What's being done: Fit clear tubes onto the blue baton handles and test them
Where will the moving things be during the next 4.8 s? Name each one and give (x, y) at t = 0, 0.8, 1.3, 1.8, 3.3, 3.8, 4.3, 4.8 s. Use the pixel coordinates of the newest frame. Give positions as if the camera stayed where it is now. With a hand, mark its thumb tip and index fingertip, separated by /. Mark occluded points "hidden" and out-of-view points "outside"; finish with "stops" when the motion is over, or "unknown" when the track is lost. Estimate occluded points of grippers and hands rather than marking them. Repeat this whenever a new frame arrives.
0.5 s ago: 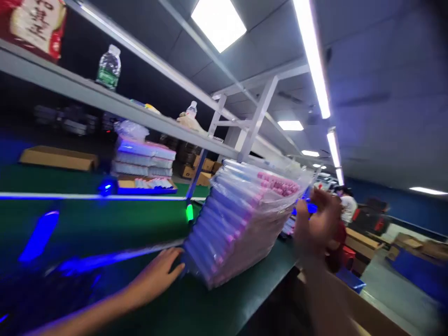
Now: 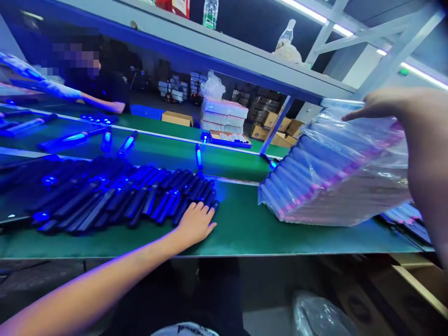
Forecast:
blue baton handle: hidden (218, 221) (223, 231) (221, 231) (223, 217) (242, 181) (242, 181) hidden
clear tube with blue cap: hidden (244, 204) (248, 191) (253, 188) (238, 187) (244, 167) (244, 167) hidden
blue baton handle: hidden hidden hidden hidden hidden hidden (224, 196) (240, 225)
clear tube with blue cap: hidden hidden (263, 203) (263, 203) (263, 203) (254, 200) (273, 195) (276, 197)
left hand: (215, 224)/(212, 213) (222, 220)/(221, 216) (227, 219)/(229, 230) (226, 216)/(233, 227) (230, 213)/(230, 217) (233, 184)/(232, 178) (226, 204)/(232, 192) (243, 230)/(243, 219)

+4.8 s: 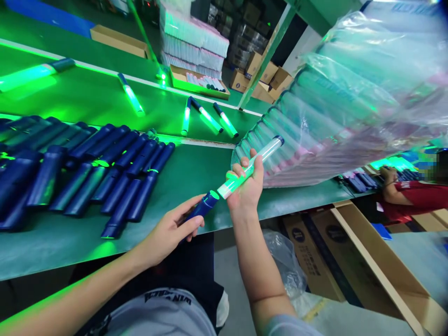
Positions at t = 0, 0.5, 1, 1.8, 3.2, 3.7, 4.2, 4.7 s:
blue baton handle: (199, 211) (192, 218) (194, 209) (198, 211) (199, 135) stops
clear tube with blue cap: (251, 167) (246, 160) (249, 161) (249, 148) (200, 102) stops
blue baton handle: hidden hidden hidden hidden hidden (150, 201) (197, 181) (193, 190)
clear tube with blue cap: hidden hidden hidden hidden hidden hidden (251, 139) (250, 162)
left hand: (204, 217)/(207, 197) (199, 213)/(208, 199) (204, 209)/(211, 194) (205, 203)/(213, 192) (162, 172)/(163, 162) (141, 218)/(146, 197) (192, 189)/(191, 181) (195, 188)/(197, 183)
right hand: (259, 155)/(253, 151) (247, 148)/(244, 144) (247, 153)/(246, 149) (253, 143)/(243, 142) unknown

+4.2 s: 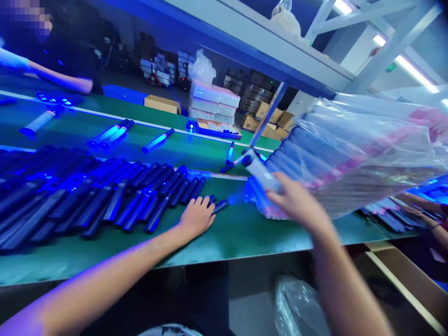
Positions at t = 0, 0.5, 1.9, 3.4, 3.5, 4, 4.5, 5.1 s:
blue baton handle: (217, 207) (217, 209) (206, 216) (219, 169) (234, 164) stops
clear tube with blue cap: (262, 175) (261, 190) (238, 172) (226, 145) (240, 156) stops
blue baton handle: hidden hidden hidden (221, 212) (221, 212) (232, 220) (225, 218) (223, 219)
clear tube with blue cap: hidden (242, 195) (242, 195) (244, 203) (244, 200) (257, 202) (266, 190) (260, 187)
left hand: (213, 215)/(212, 208) (217, 213)/(218, 209) (211, 215)/(217, 224) (226, 159)/(221, 159) (230, 182)/(227, 175) (232, 222)/(239, 212) (230, 224)/(227, 218) (227, 222)/(228, 213)
right hand: (257, 196)/(258, 187) (255, 189)/(253, 190) (247, 177)/(243, 180) (244, 201)/(247, 194) (246, 206)/(249, 199) (260, 195)/(253, 193) (267, 182)/(266, 182) (256, 180)/(256, 180)

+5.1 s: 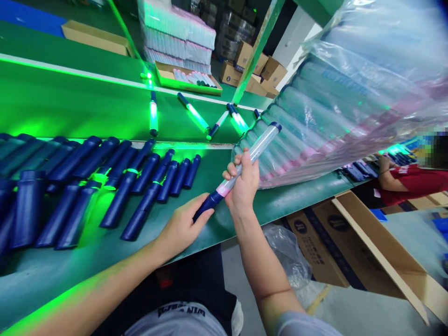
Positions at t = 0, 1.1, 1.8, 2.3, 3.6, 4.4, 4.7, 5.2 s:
blue baton handle: (206, 207) (201, 203) (214, 127) hidden hidden hidden hidden hidden
clear tube with blue cap: (249, 160) (225, 165) (196, 106) hidden hidden hidden hidden hidden
blue baton handle: hidden hidden (197, 169) (193, 196) (194, 220) (193, 208) (185, 215) (194, 160)
clear tube with blue cap: hidden hidden hidden hidden (230, 157) (233, 157) hidden (196, 105)
left hand: (212, 211)/(213, 197) (206, 202)/(212, 197) (200, 180)/(210, 171) (198, 201)/(198, 177) (205, 198)/(213, 210) (202, 208)/(212, 184) (198, 212)/(205, 207) (200, 138)/(198, 142)
right hand: (248, 153)/(247, 152) (205, 162)/(211, 144) (396, 33)/(418, 36) unknown

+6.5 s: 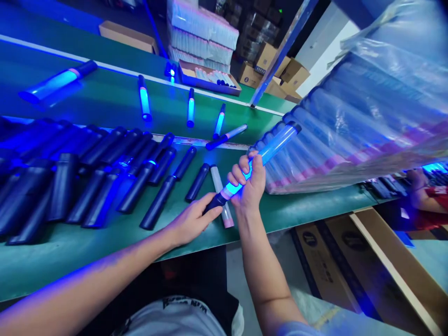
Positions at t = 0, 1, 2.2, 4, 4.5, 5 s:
blue baton handle: (210, 207) (214, 168) (208, 140) (208, 140) hidden hidden
clear tube with blue cap: (260, 161) (240, 99) (227, 128) hidden hidden hidden
blue baton handle: (197, 183) (197, 183) (216, 207) (213, 125) stops
clear tube with blue cap: (221, 194) (221, 194) (269, 161) (214, 100) stops
blue baton handle: hidden hidden hidden (168, 197) (202, 189) (204, 206)
clear tube with blue cap: hidden hidden hidden hidden (239, 165) (252, 150)
left hand: (223, 207)/(223, 206) (223, 144)/(221, 141) (222, 210)/(226, 191) (158, 210)/(166, 185) (208, 185)/(209, 183) (213, 197)/(212, 208)
right hand: (259, 153)/(252, 157) (231, 164)/(236, 152) (263, 156)/(266, 146) unknown

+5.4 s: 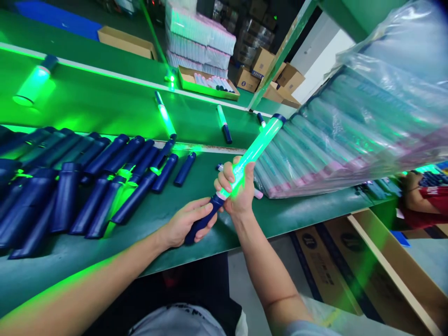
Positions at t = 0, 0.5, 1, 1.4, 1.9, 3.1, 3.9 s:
blue baton handle: (203, 220) (201, 216) (235, 154) stops
clear tube with blue cap: (250, 157) (287, 174) (258, 138) (258, 138) (258, 138) hidden hidden
blue baton handle: (185, 169) (185, 169) (192, 175) (199, 180) (210, 208) (210, 212) (204, 204)
clear tube with blue cap: (255, 191) (255, 191) (238, 178) (264, 174) (269, 162) (259, 166) (254, 160)
left hand: (215, 204)/(219, 212) (214, 218)/(217, 210) (212, 153)/(210, 140) (203, 187)/(208, 165) (219, 208)/(223, 196) (220, 211)/(222, 209) (216, 210)/(221, 200)
right hand: (258, 156)/(239, 162) (286, 166)/(270, 154) (237, 181)/(238, 171) (256, 172)/(254, 169) (269, 156)/(262, 158) (255, 157)/(252, 165) (239, 165)/(238, 164)

